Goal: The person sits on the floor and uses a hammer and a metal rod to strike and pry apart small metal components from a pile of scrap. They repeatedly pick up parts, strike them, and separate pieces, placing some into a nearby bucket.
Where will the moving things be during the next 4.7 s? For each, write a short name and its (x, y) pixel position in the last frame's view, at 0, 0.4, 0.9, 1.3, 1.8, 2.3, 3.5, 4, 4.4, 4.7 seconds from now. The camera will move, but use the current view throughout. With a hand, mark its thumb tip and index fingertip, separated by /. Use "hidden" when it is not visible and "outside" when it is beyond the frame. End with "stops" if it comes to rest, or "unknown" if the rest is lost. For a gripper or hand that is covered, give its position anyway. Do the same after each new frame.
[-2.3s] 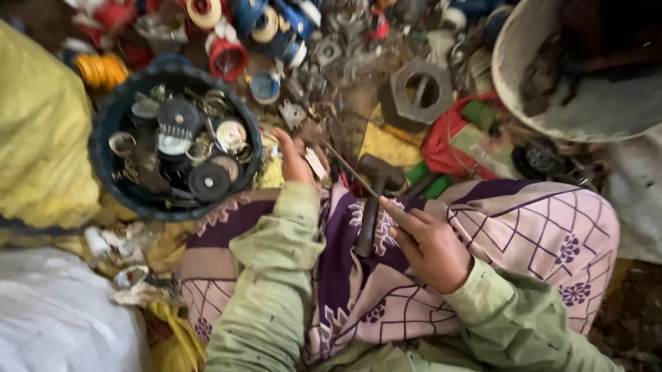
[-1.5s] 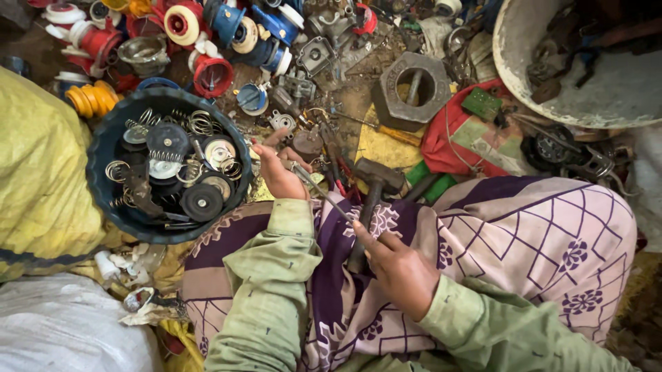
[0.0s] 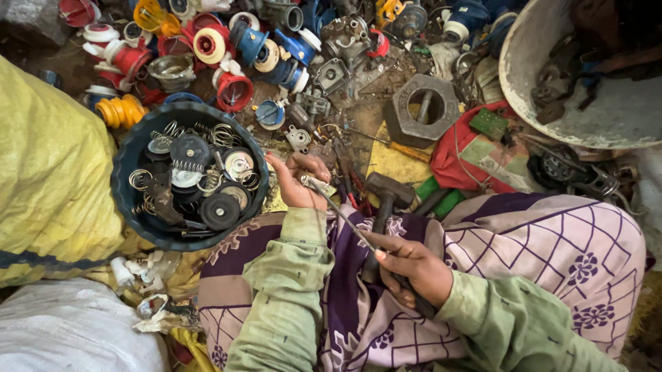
thin metal rod tool: (369, 245) (366, 248) (363, 248) (375, 201) (351, 225) (351, 229) (398, 206) (400, 206) (411, 205) (412, 203)
small square transformer core: (313, 185) (313, 184) (314, 183) (305, 178) (293, 180) (296, 182) (326, 171) (345, 169) (351, 176) (339, 170)
brass-colored metal bracket strip: (317, 186) (316, 185) (316, 184) (309, 178) (295, 180) (299, 182) (326, 171) (345, 169) (351, 178) (339, 172)
left hand: (264, 160)/(309, 172) (266, 162)/(309, 173) (270, 164)/(314, 173) (251, 162)/(300, 152) (230, 170)/(285, 174) (239, 173)/(287, 178) (278, 155)/(326, 152) (325, 164)/(343, 141) (331, 165)/(361, 153) (320, 161)/(345, 147)
right hand: (382, 254)/(359, 235) (376, 256)/(356, 237) (374, 253)/(358, 230) (388, 234)/(382, 196) (375, 254)/(355, 223) (377, 259)/(356, 227) (387, 227)/(380, 222) (389, 222)/(384, 215) (401, 207)/(393, 203) (378, 225)/(374, 209)

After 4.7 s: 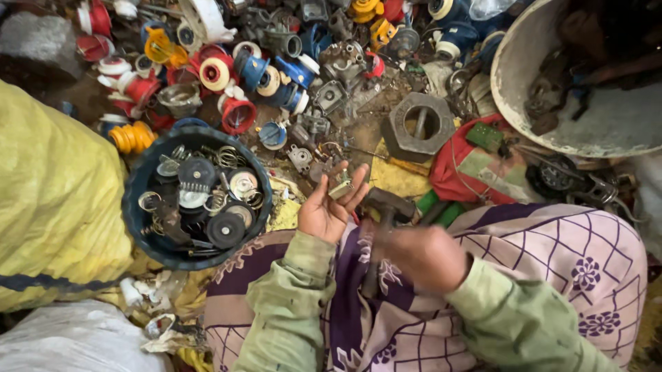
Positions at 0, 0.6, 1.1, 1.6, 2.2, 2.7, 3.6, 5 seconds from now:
thin metal rod tool: (413, 216) (416, 211) (420, 203) (411, 202) (420, 185) (411, 198) (378, 192) (387, 211)
small square transformer core: (340, 186) (360, 197) (371, 202) (367, 204) (372, 203) (367, 206) (320, 184) (326, 200)
brass-colored metal bracket strip: (340, 188) (361, 200) (371, 202) (367, 204) (372, 203) (367, 206) (320, 184) (327, 198)
left hand: (322, 178)/(345, 164) (345, 188)/(360, 175) (367, 197)/(373, 179) (366, 198)/(368, 183) (373, 201)/(372, 182) (369, 201)/(365, 184) (302, 173)/(310, 154) (322, 178)/(327, 162)
right hand: (380, 238)/(375, 223) (392, 221)/(395, 207) (391, 218)/(399, 212) (387, 220)/(392, 212) (391, 214)/(398, 209) (386, 219)/(392, 215) (386, 210)/(382, 195) (394, 211)/(386, 199)

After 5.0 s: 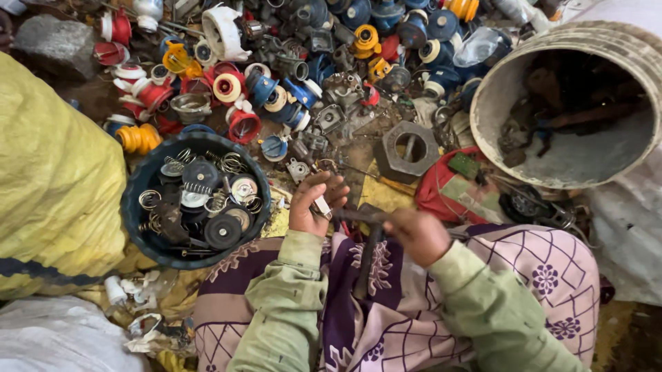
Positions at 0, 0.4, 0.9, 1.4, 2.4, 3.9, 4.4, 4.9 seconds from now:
thin metal rod tool: (378, 221) (374, 228) (376, 240) (376, 244) (362, 240) (384, 218) (394, 207) (385, 213)
small square transformer core: (322, 209) (323, 211) (331, 220) hidden hidden (332, 206) (359, 211) (358, 213)
brass-colored metal bracket strip: (323, 208) (324, 211) hidden hidden hidden (332, 206) (359, 211) (358, 212)
left hand: (320, 188)/(325, 175) (326, 195)/(333, 175) (337, 205)/(348, 190) (345, 209)/(347, 210) (316, 190)/(316, 206) (311, 187)/(330, 191) (356, 201)/(359, 192) (355, 204)/(356, 195)
right hand: (384, 222)/(377, 211) (385, 235)/(367, 220) (387, 245)/(371, 235) (384, 248)/(369, 244) (384, 253)/(360, 237) (378, 229)/(378, 213) (381, 220)/(383, 209) (373, 227)/(379, 221)

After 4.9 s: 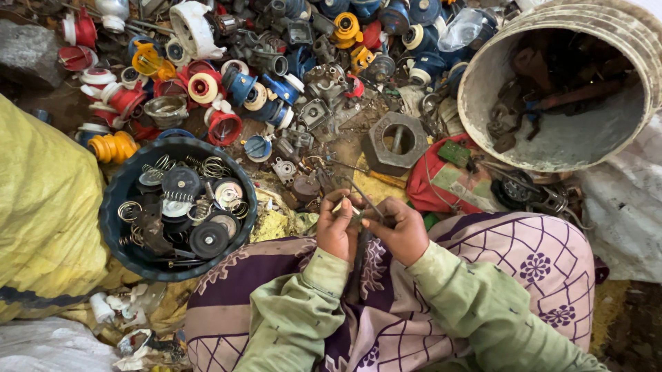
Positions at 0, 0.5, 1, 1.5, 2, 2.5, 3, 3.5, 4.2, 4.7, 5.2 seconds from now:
thin metal rod tool: (375, 210) (372, 222) (382, 221) (400, 210) (371, 228) (419, 201) (415, 204) (411, 211) hidden hidden (445, 229)
small square transformer core: (348, 211) (348, 210) (347, 210) (363, 223) (335, 209) (346, 211) (317, 185) (312, 183) (379, 208) hidden hidden
brass-colored metal bracket strip: (348, 210) (349, 211) (350, 211) (369, 219) (347, 223) (373, 229) (363, 211) (345, 189) hidden hidden hidden
small brass-colored metal plate: hidden hidden hidden hidden hidden hidden (314, 203) (328, 204) hidden hidden hidden
left hand: (345, 202)/(345, 192) (334, 200)/(340, 194) (331, 197)/(339, 185) (355, 222)/(362, 211) (320, 191)/(332, 194) (344, 208)/(349, 196) (305, 187)/(304, 180) (290, 186)/(314, 176) (360, 206)/(372, 200) (186, 163)/(205, 160) (342, 168)/(326, 144)
right hand: (364, 224)/(369, 218) (362, 230)/(366, 223) (361, 228)/(373, 212) (379, 222)/(379, 216) (368, 230)/(366, 223) (390, 209)/(388, 208) (386, 207)/(385, 199) (379, 211)/(380, 201) (361, 220)/(375, 199) (391, 189)/(392, 195) (422, 219)/(419, 221)

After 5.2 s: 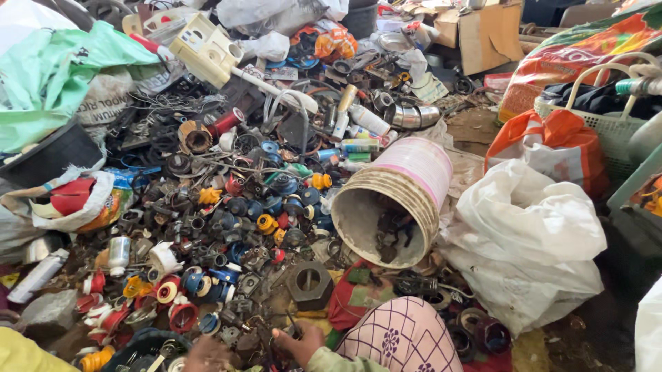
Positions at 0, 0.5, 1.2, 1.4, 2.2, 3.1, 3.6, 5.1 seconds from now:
thin metal rod tool: (296, 329) (290, 332) (283, 337) (285, 341) (286, 346) (286, 340) (286, 344) (293, 339)
small square transformer core: hidden hidden (260, 344) (258, 351) (260, 359) (259, 351) (262, 351) (271, 350)
left hand: (219, 311)/(213, 299) (281, 330)/(269, 303) (246, 349)/(245, 338) (246, 356)/(245, 340) (215, 349)/(217, 342) (246, 354)/(251, 341) (259, 356)/(263, 341) (259, 355)/(269, 350)
right hand: (264, 324)/(280, 330) (276, 311)/(283, 333) (267, 347)/(263, 344) (263, 371)/(263, 349) (262, 369)/(259, 349) (259, 366)/(260, 339) (264, 365)/(263, 338) (268, 364)/(269, 340)

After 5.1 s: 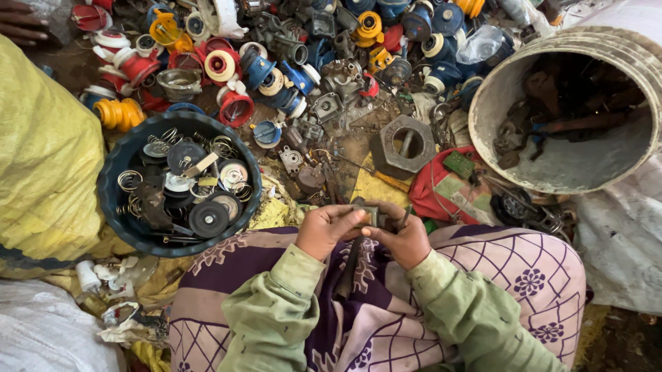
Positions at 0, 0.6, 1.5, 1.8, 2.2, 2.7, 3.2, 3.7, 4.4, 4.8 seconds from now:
thin metal rod tool: (403, 220) (402, 212) (406, 203) (403, 208) (406, 207) (416, 208) (413, 213) (413, 213) (398, 221) (385, 223)
small square transformer core: (368, 216) (377, 231) (380, 221) (374, 228) (376, 231) (384, 214) (372, 209) (372, 206) (362, 208) (361, 208)
left hand: (354, 214)/(361, 211) (375, 243)/(372, 217) (364, 218)/(358, 203) (387, 236)/(373, 211) (356, 203)/(355, 212) (358, 211)/(362, 213) (360, 213)/(364, 206) (358, 213)/(356, 204) (360, 219)/(353, 217) (360, 223)/(353, 216)
right hand: (366, 232)/(368, 204) (387, 210)/(373, 223) (392, 197)/(378, 220) (382, 206)/(374, 228) (384, 205)/(373, 227) (402, 195)/(374, 198) (396, 201)/(374, 190) (386, 208)/(379, 194) (373, 217)/(374, 200) (371, 219)/(372, 204)

